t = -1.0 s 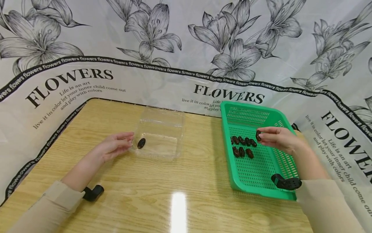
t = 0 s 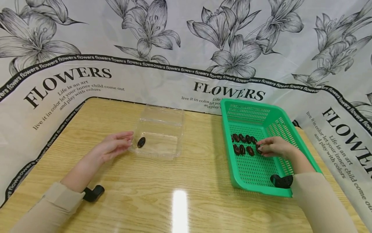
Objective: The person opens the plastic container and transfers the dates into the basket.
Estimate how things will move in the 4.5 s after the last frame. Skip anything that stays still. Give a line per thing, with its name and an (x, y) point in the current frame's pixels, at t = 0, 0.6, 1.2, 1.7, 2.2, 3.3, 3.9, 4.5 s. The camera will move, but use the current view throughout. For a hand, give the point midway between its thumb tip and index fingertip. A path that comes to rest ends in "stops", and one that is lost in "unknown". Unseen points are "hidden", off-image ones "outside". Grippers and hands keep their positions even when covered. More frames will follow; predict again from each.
right hand: (262, 146) (260, 149) (261, 139) (243, 119) (211, 113) (160, 133) (149, 140) (145, 142)

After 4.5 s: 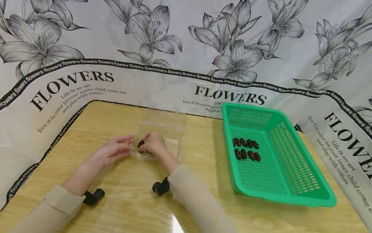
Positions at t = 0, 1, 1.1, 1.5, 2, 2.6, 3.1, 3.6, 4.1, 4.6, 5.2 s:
dark brown date: (141, 145) (151, 134) (153, 133) (162, 128) (174, 125) (185, 124) (198, 125) (211, 127) (228, 128) (243, 133) (264, 146)
right hand: (146, 145) (156, 132) (158, 131) (167, 126) (180, 122) (191, 121) (204, 122) (217, 123) (232, 125) (248, 131) (266, 143)

